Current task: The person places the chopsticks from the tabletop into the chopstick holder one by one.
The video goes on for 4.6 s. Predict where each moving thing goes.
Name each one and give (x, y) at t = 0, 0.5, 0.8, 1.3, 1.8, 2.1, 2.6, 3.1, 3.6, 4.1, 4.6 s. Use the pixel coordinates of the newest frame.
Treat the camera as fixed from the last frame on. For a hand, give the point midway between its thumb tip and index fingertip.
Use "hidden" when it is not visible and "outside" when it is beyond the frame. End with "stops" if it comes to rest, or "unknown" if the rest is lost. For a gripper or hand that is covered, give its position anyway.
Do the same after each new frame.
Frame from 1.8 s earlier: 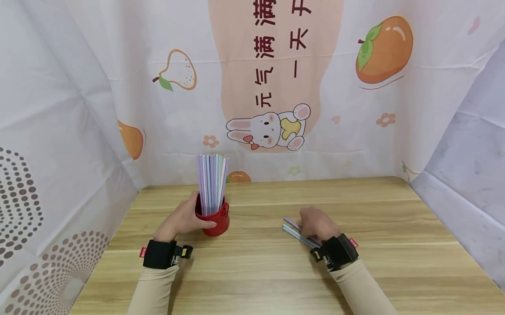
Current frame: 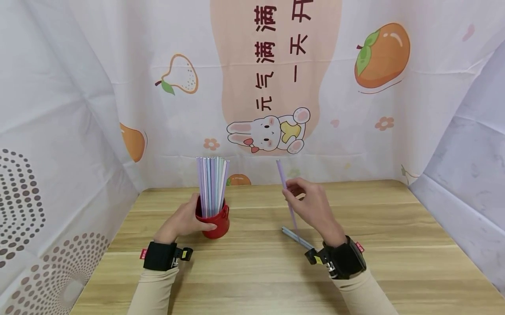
purple chopstick: (288, 196) (270, 185) (250, 177) (228, 170) (221, 183) (219, 189) (219, 190) hidden hidden hidden hidden
right hand: (288, 190) (271, 180) (252, 173) (231, 164) (222, 177) (219, 186) (219, 188) (225, 191) (251, 211) (291, 227) (309, 236)

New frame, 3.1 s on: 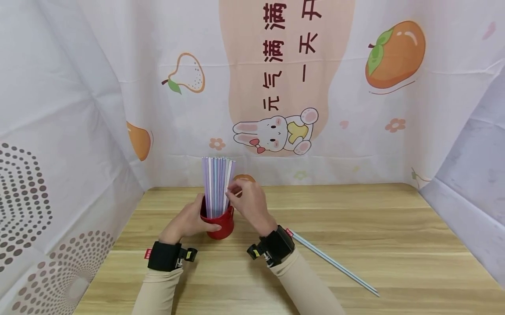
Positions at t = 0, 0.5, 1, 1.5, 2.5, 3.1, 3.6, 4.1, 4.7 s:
pale green chopstick: (331, 261) (331, 261) (331, 261) (331, 261) (318, 240) (318, 220) (310, 214) (304, 210) (296, 202)
right hand: (230, 192) (256, 213) (297, 229) (316, 239) (320, 239) (314, 214) (307, 205) (302, 197) (294, 191)

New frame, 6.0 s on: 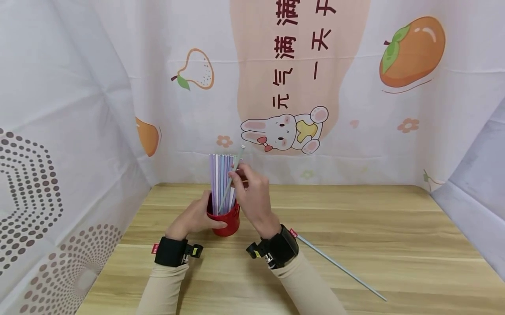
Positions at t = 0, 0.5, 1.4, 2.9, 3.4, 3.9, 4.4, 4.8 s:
light blue chopstick: (338, 264) (338, 264) (338, 264) (313, 244) (313, 245) (323, 252) (319, 247) (314, 243)
right hand: (234, 172) (232, 184) (235, 190) (321, 244) (321, 247) (309, 242) (303, 234) (296, 229)

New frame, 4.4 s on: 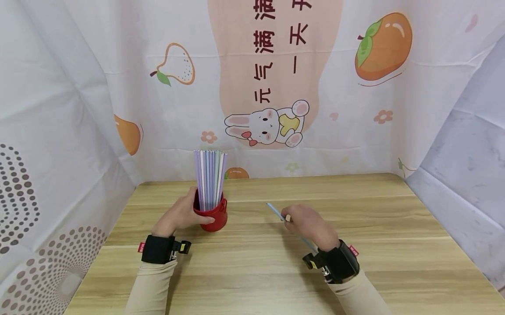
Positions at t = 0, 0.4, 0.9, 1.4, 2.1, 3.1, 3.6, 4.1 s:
light blue chopstick: (297, 234) (291, 230) (284, 227) (270, 220) (255, 206) (217, 177) (207, 183) (208, 184)
right hand: (289, 225) (281, 221) (275, 215) (263, 210) (252, 197) (220, 165) (207, 183) (207, 188)

